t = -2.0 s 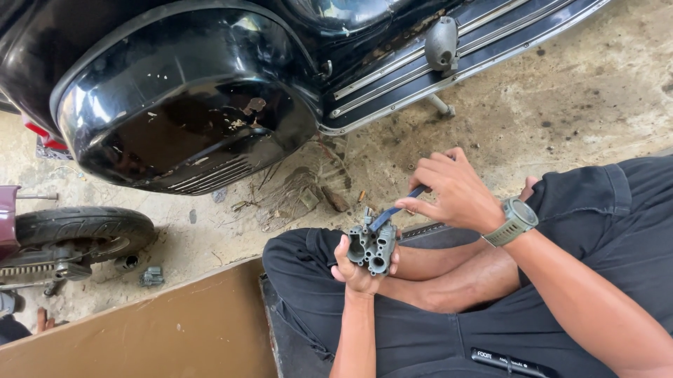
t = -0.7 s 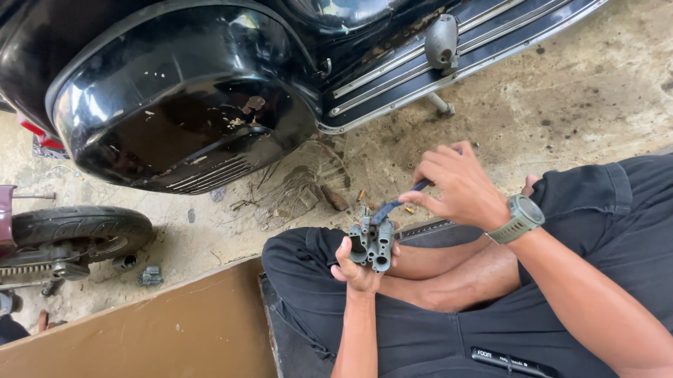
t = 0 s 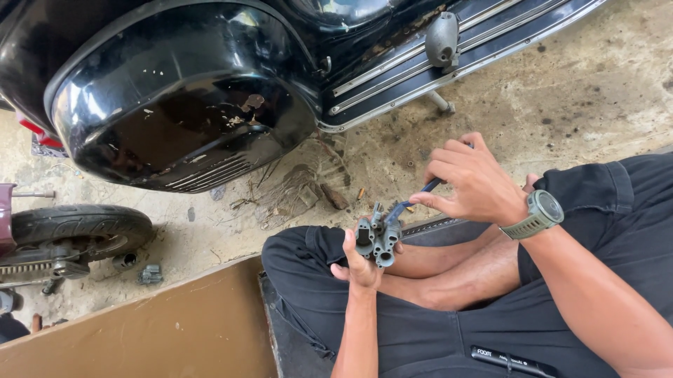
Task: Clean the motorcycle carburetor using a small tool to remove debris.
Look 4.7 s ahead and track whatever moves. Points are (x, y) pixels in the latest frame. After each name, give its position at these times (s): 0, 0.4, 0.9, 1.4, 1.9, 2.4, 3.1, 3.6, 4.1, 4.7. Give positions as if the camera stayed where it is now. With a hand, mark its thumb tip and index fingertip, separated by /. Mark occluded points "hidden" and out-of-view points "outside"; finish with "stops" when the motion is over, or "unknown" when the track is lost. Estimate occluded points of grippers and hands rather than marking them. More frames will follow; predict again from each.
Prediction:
small blue cleaning brush: (426, 189) (421, 191) (423, 197) (419, 198) (427, 184) (418, 191) (420, 187) (418, 189) (414, 194) (431, 169)
left hand: (348, 229)/(382, 213) (354, 233)/(371, 199) (345, 230)/(378, 208) (338, 227)/(386, 217) (332, 226)/(390, 226) (326, 225)/(394, 220) (329, 224)/(391, 221) (325, 230)/(389, 219) (333, 224)/(390, 219) (330, 227)/(387, 214)
right hand: (409, 197)/(432, 185) (404, 203)/(424, 188) (404, 213)/(426, 197) (401, 212)/(422, 198) (410, 198)/(431, 180) (401, 210)/(420, 189) (404, 202)/(424, 182) (400, 203)/(420, 185) (397, 212)/(414, 192) (414, 181)/(433, 166)

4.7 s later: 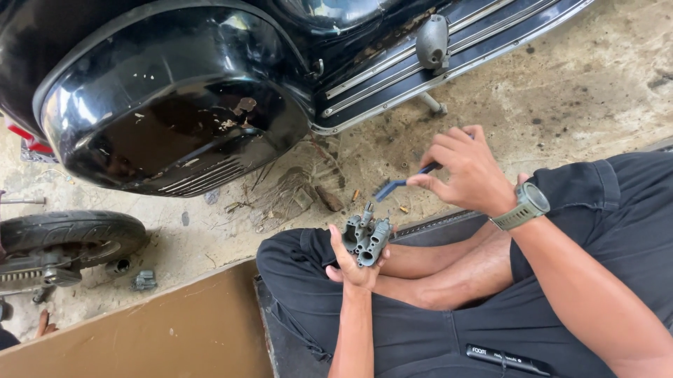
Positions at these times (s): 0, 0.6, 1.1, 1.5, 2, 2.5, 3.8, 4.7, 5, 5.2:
small blue cleaning brush: (424, 171) (409, 196) (412, 188) (414, 182) (420, 176) (412, 193) (407, 193) (407, 196) (407, 198) (408, 188)
left hand: (325, 230)/(381, 216) (333, 228)/(376, 221) (336, 227)/(368, 222) (338, 227)/(366, 223) (336, 228)/(363, 220) (338, 229)/(362, 217) (334, 231)/(364, 210) (338, 233)/(365, 213) stops
right hand: (407, 183)/(426, 168) (392, 211)/(407, 196) (394, 199)/(412, 192) (394, 190)/(413, 185) (400, 180)/(417, 177) (395, 195)/(408, 198) (394, 195)/(403, 196) (390, 199)/(395, 197) (395, 198)/(393, 201) (396, 190)/(394, 188)

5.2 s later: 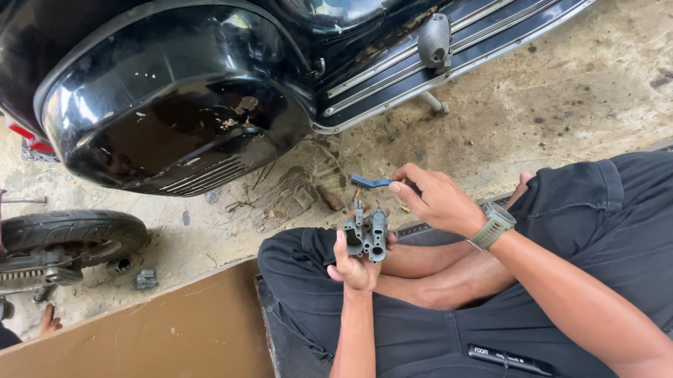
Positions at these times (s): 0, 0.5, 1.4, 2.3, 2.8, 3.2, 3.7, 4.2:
grey metal carburetor body: (365, 235) (378, 238) (382, 242) (377, 247) (369, 241) (367, 240) (368, 239) (364, 236)
small blue cleaning brush: (408, 185) (400, 200) (404, 191) (416, 171) (412, 190) (412, 201) (413, 186) (412, 195)
left hand: (339, 233)/(361, 211) (350, 235)/(374, 214) (357, 233)/(383, 219) (349, 237)/(378, 221) (344, 236)/(362, 218) (343, 233)/(363, 213) stops
right hand: (396, 187)/(394, 185) (388, 214)/(384, 212) (396, 211)/(399, 211) (405, 185)/(400, 181) (401, 191)/(401, 190) (391, 202)/(390, 202) (398, 188)/(400, 185) (397, 198)/(399, 197)

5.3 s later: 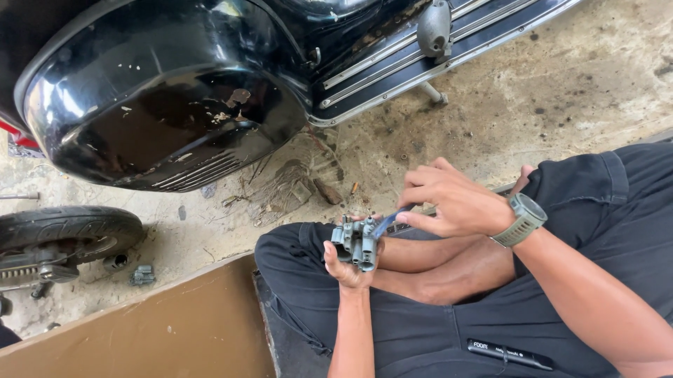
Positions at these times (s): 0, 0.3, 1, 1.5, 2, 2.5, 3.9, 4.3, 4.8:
grey metal carburetor body: (354, 243) (352, 241) (360, 238) (359, 240) (357, 240) (348, 234) (350, 222) stops
small blue cleaning brush: (407, 208) (421, 194) (411, 204) (409, 209) (419, 194) (412, 196) (385, 222) (384, 221) (382, 227)
left hand: (330, 241)/(358, 217) (318, 246)/(340, 225) (330, 241)/(360, 214) (327, 238)/(359, 213) (326, 238)/(359, 213) (317, 236)/(345, 215) (324, 223)/(362, 208) (322, 222)/(357, 206) (327, 223)/(351, 206)
right hand: (400, 217)/(402, 215) (412, 204)/(415, 200) (404, 218)/(405, 214) (401, 227)/(401, 224) (407, 212)/(411, 208) (399, 213)/(403, 208) (374, 236)/(378, 231) (373, 232)/(375, 228) (374, 232)/(375, 220)

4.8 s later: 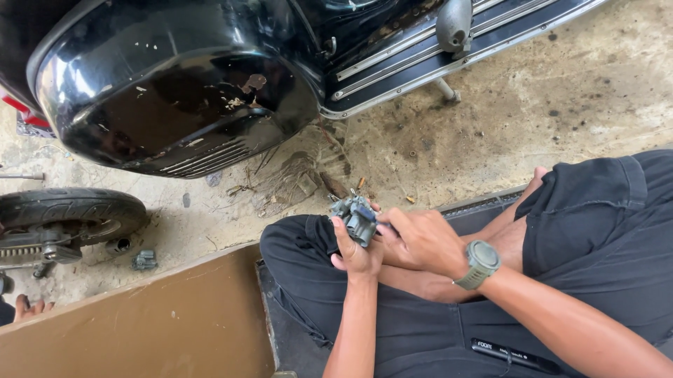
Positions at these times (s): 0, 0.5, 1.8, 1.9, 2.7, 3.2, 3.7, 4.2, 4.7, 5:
left hand: (333, 220)/(357, 203) (339, 221)/(357, 202) (338, 215)/(359, 200) (336, 215)/(357, 201) (339, 213)/(360, 200) (338, 212)/(361, 199) (341, 211)/(360, 200) (344, 210)/(362, 199) stops
right hand: (381, 232)/(382, 220) (380, 226)/(380, 220) (381, 226)/(389, 225) (376, 225)/(384, 224) (376, 222)/(382, 224) (379, 229)/(387, 230) (383, 236)/(389, 235) (379, 227)/(385, 224) stops

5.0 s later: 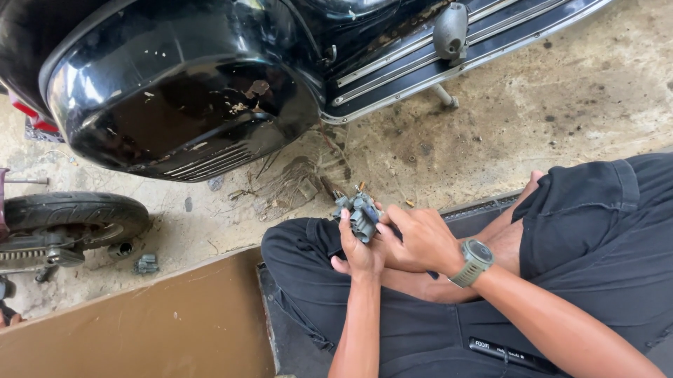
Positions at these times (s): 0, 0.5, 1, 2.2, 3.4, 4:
grey metal carburetor body: (357, 215) (355, 216) (365, 220) (374, 218) stops
small blue cleaning brush: (393, 229) (389, 223) (405, 204) (419, 186) (445, 163) (412, 189)
left hand: (345, 211)/(365, 200) (334, 229)/(361, 202) (337, 229)/(363, 205) (349, 210)/(378, 204) (336, 212)/(379, 204) (340, 209)/(379, 204)
right hand: (379, 230)/(386, 224) (375, 224)/(382, 217) (396, 194)/(394, 192) (404, 201)/(401, 203) (425, 174)/(423, 175) (397, 208)/(393, 210)

